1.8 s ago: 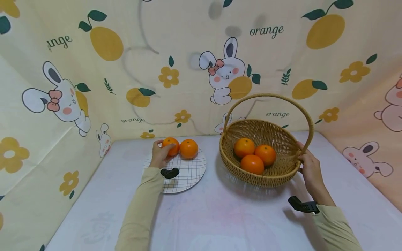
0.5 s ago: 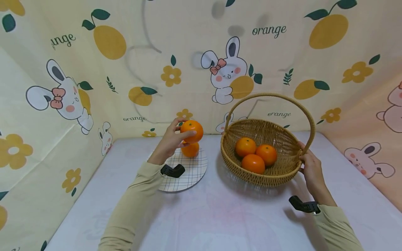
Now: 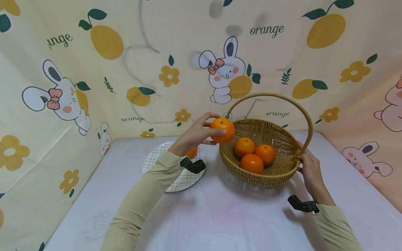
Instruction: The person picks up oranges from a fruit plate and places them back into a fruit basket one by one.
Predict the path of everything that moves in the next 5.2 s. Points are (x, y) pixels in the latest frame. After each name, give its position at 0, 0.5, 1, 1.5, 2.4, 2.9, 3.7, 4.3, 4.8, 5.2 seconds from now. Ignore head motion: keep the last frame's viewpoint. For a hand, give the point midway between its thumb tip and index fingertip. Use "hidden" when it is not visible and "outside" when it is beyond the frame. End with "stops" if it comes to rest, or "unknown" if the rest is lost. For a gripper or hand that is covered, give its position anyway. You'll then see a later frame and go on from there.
orange: (222, 130) (245, 127) (255, 125) (256, 129) (259, 134) stops
left hand: (227, 124) (251, 120) (261, 118) (262, 123) (265, 129) (265, 130) (266, 126) (268, 117) (262, 119) (231, 119)

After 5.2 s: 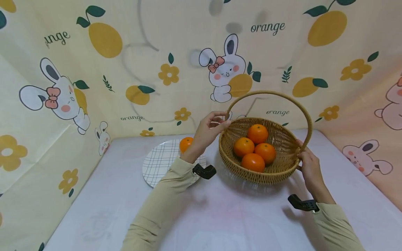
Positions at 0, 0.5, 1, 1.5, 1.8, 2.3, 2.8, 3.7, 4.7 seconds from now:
orange: (187, 146) (187, 146) (187, 146) (188, 147) (188, 147) (191, 140) (209, 134) (267, 151) (278, 159)
left hand: (232, 118) (192, 125) (188, 139) (191, 142) (192, 141) (195, 134) (213, 128) (271, 145) (283, 156)

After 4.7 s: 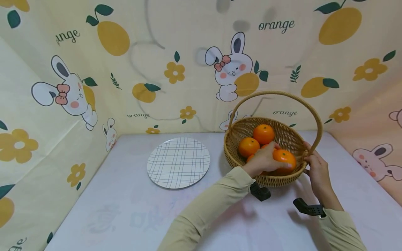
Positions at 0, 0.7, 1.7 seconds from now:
left hand: (289, 158) (290, 160) (279, 153)

